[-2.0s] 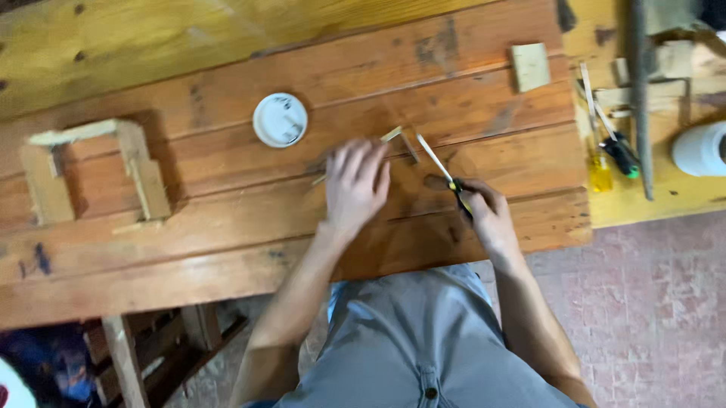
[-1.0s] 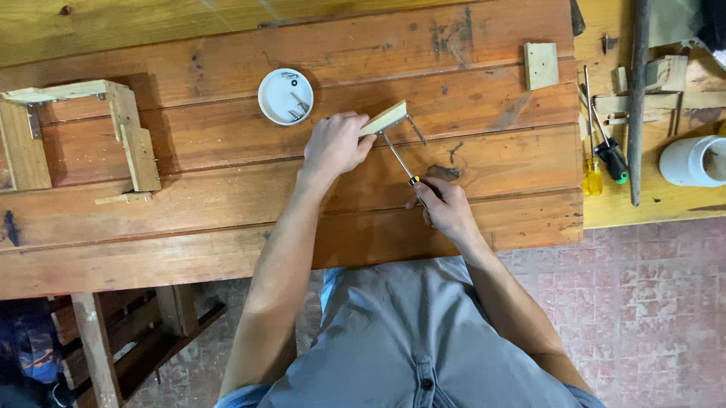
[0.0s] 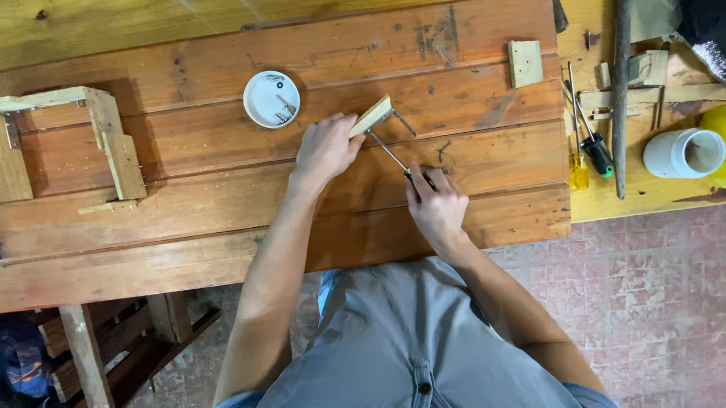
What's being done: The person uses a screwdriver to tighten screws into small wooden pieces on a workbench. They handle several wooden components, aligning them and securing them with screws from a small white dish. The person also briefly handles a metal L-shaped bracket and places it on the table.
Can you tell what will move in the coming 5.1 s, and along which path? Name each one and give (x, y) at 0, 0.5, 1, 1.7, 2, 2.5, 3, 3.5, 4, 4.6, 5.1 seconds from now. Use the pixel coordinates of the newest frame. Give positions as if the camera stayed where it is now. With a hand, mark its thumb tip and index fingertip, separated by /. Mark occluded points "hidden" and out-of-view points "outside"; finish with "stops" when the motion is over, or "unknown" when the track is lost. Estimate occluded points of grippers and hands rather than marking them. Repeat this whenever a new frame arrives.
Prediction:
right hand: (411, 180)/(411, 165) (412, 171)/(405, 183) (404, 175)/(406, 164) (425, 171)/(413, 171) (411, 175)/(401, 179) (411, 176)/(406, 161) (416, 167)/(414, 173) (419, 172)/(413, 167) (410, 173)/(411, 168) (411, 175)/(415, 166) (411, 164)/(407, 178)

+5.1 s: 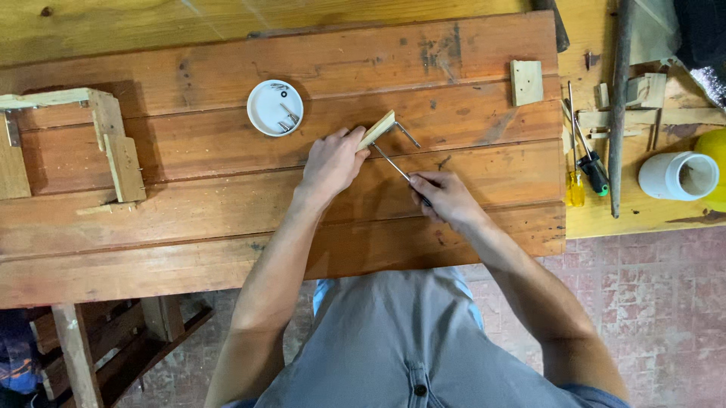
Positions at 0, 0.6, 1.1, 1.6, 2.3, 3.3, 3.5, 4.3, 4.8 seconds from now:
right hand: (412, 177)/(407, 192) (403, 187)/(409, 177) (418, 194)/(414, 177) (414, 198)/(414, 183) (414, 192)/(412, 179) (415, 198)/(414, 187) (421, 190)/(411, 187) (411, 194)/(415, 179) (412, 190)/(410, 188)

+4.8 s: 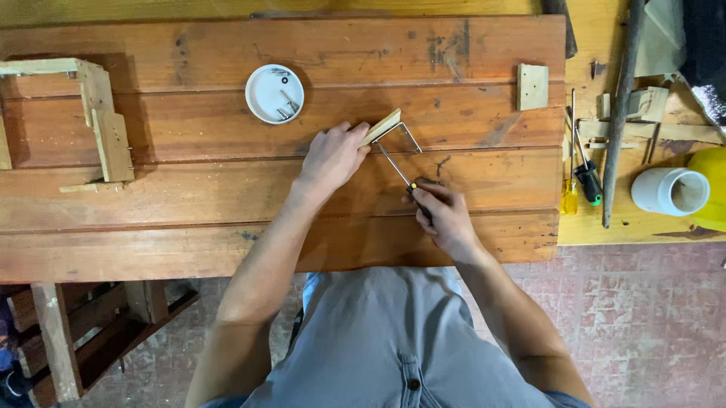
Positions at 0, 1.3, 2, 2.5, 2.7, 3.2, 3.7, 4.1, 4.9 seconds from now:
right hand: (413, 189)/(411, 186) (411, 195)/(412, 179) (412, 197)/(412, 178) (418, 194)/(411, 193) (413, 193)/(405, 196) (407, 192)/(406, 178) (409, 188)/(403, 185) (411, 187)/(410, 186) (404, 187)/(417, 173)

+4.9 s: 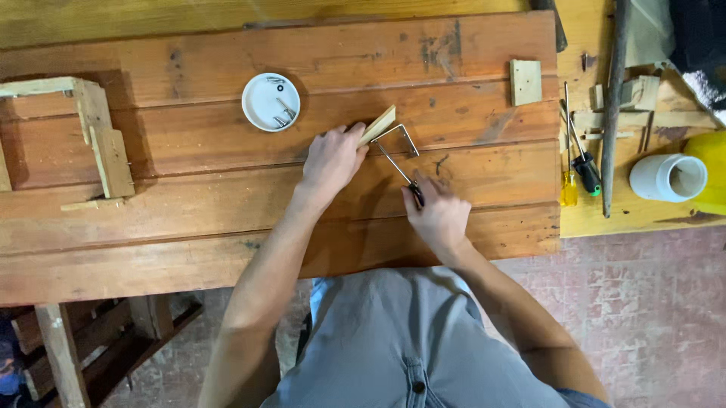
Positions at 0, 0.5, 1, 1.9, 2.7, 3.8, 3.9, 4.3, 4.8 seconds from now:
right hand: (403, 188)/(416, 173) (417, 195)/(414, 208) (417, 194)/(420, 184) (415, 196)/(414, 183) (408, 201)/(404, 181) (411, 215)/(416, 183) (423, 191)/(420, 193) (408, 200)/(410, 193) (409, 199)/(411, 188)

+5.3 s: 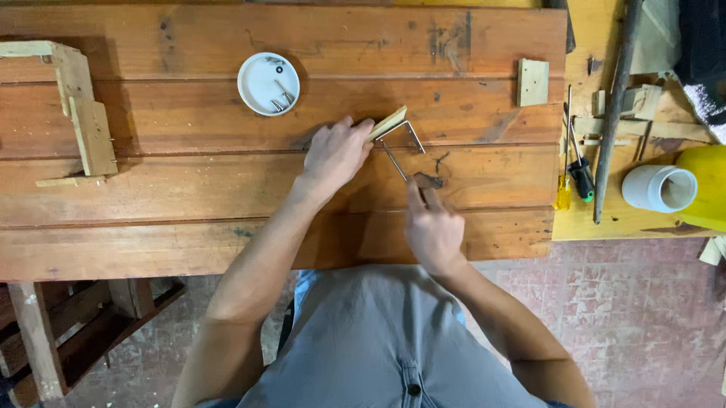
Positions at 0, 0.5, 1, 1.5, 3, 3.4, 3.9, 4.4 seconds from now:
right hand: (417, 203)/(408, 179) (422, 190)/(424, 184) (413, 203)/(413, 180) (408, 198)/(402, 193) (416, 195)/(411, 177) (420, 188)/(415, 184) (419, 192)/(414, 175) (425, 192)/(418, 188)

